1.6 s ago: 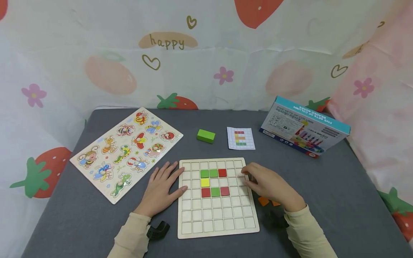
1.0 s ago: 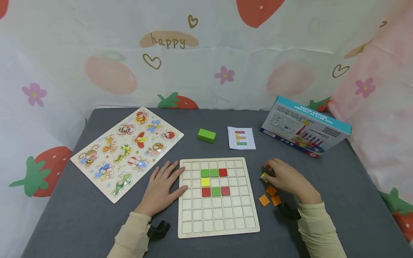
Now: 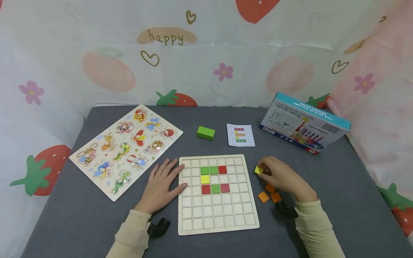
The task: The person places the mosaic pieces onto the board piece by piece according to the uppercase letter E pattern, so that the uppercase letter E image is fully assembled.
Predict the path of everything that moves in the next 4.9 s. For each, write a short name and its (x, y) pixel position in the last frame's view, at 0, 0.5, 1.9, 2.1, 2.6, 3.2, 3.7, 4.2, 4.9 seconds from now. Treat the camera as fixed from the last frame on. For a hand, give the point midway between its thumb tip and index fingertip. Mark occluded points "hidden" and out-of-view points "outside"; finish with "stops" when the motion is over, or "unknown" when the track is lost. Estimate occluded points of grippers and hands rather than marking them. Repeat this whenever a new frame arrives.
yellow square mosaic tile: (259, 171) (235, 178) (206, 200) stops
orange square mosaic tile: (276, 197) (276, 197) (276, 197) (276, 197) (276, 197) (276, 197) (277, 196) (276, 193) (228, 200)
right hand: (253, 169) (232, 179) (204, 198) (204, 198) (232, 191) (268, 197) (268, 195) (268, 193) (224, 198)

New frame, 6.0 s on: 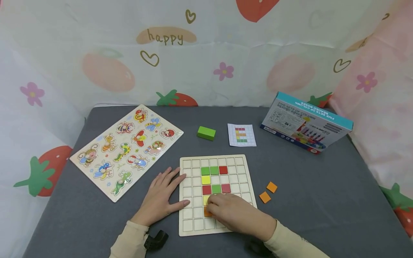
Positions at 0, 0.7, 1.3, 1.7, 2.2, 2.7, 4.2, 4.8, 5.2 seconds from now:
orange square mosaic tile: (272, 187) (272, 187) (272, 187) (272, 186) (273, 185) (272, 185) (223, 205) (219, 209) (220, 210)
right hand: (207, 208) (206, 207) (215, 205) (245, 186) (262, 182) (265, 183) (220, 201) (216, 205) (216, 206)

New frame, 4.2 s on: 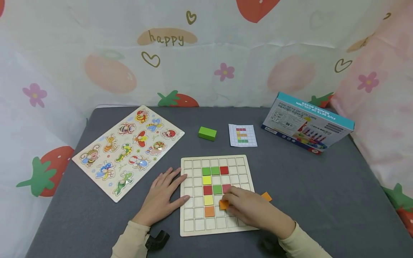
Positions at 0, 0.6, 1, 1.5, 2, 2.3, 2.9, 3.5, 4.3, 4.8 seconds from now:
orange square mosaic tile: (267, 197) (267, 197) (267, 197) (267, 197) (266, 197) (266, 197) (266, 197) (266, 196) (240, 205) (231, 210)
right hand: (221, 201) (217, 206) (217, 207) (216, 208) (225, 198) (239, 190) (258, 194) (258, 194) (237, 202) (228, 207)

